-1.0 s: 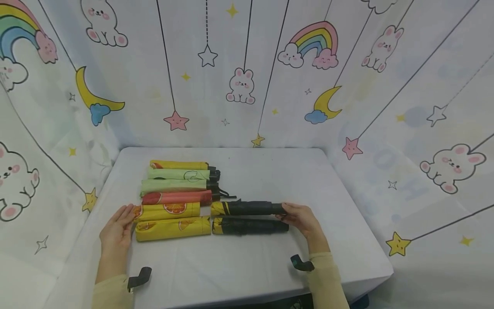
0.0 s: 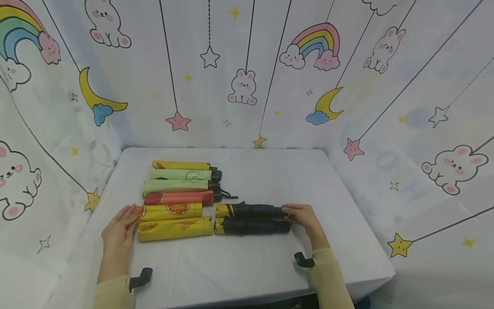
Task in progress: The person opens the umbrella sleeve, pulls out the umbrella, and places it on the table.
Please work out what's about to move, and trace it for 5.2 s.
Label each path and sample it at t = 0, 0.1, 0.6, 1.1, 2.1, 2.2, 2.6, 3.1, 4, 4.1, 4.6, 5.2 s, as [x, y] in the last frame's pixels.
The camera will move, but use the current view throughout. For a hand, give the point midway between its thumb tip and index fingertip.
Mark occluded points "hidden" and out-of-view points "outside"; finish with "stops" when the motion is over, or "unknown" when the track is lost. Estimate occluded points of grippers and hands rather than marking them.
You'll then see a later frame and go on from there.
left hand: [131, 209] [131, 209] [131, 209] [128, 205] [125, 190] [127, 189] [134, 186] [140, 190] [142, 196] [142, 196] [140, 199] [137, 200]
right hand: [285, 208] [285, 209] [288, 207] [285, 198] [266, 184] [262, 183] [249, 181] [235, 181] [219, 196] [218, 196] [220, 194] [216, 192]

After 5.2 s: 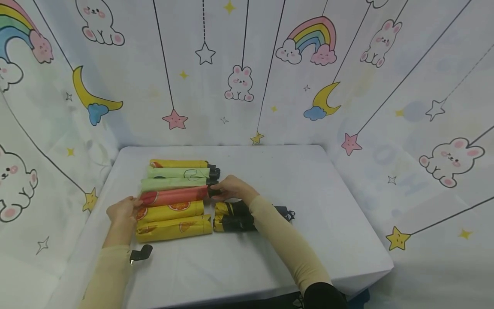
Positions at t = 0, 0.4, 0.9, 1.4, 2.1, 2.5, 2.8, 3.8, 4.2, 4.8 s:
right hand: [214, 190] [213, 190] [213, 190] [215, 190] [218, 190] [220, 189] [222, 189] [230, 188] [233, 187] [235, 186]

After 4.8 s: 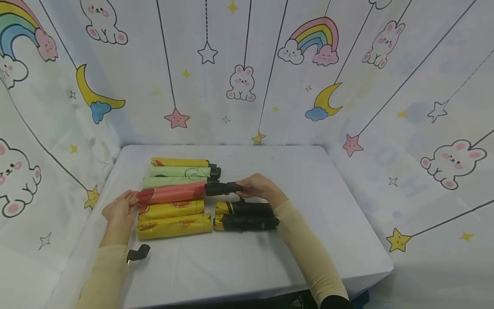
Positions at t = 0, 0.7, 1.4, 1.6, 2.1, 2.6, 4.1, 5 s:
black folded umbrella with red tip: [223, 188] [225, 188] [227, 188] [228, 188] [229, 189] [230, 188] [236, 189] [239, 190]
right hand: [236, 185] [240, 186] [244, 186] [245, 186] [248, 186] [249, 186] [262, 187] [272, 188]

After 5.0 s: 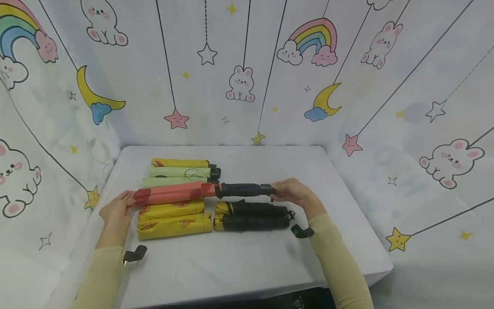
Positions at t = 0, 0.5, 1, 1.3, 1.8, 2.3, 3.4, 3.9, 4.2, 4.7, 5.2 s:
black folded umbrella with red tip: [239, 190] [243, 191] [249, 194] [251, 194] [252, 196] [251, 197] [232, 196] stops
left hand: [131, 196] [132, 196] [133, 195] [133, 195] [132, 195] [131, 195] [134, 188] [135, 183] [138, 182] [142, 180] [144, 180]
right hand: [272, 188] [278, 189] [282, 189] [283, 190] [282, 191] [282, 195] [279, 184] [262, 177] [249, 176] [230, 179] [219, 184]

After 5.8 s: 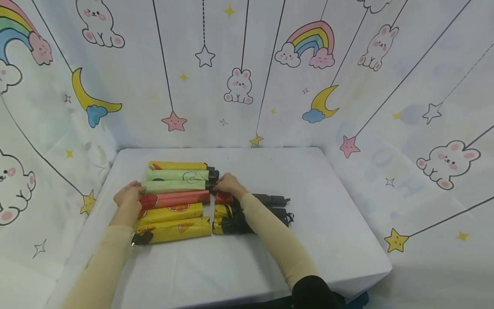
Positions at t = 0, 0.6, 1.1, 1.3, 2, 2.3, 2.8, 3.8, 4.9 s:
black folded umbrella with green tip: [210, 185] [209, 184] [208, 181] [207, 180] [208, 180] [209, 180] [211, 178] [214, 178] [218, 178]
right hand: [216, 187] [214, 185] [212, 179] [212, 179] [213, 178] [214, 178] [217, 177] [222, 176] [231, 175]

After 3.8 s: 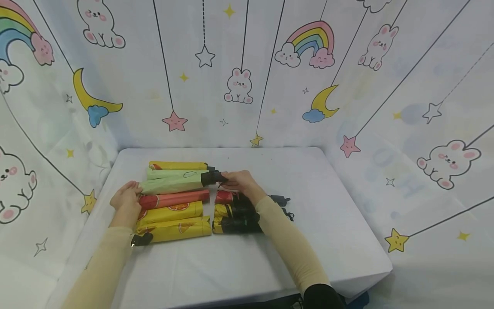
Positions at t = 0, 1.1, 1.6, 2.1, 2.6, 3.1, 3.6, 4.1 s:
black folded umbrella with green tip: [214, 178] [218, 178] [219, 177] [221, 178] stops
right hand: [222, 176] [231, 175] [234, 175] [236, 175] [238, 174] [240, 174] [243, 174] [247, 174]

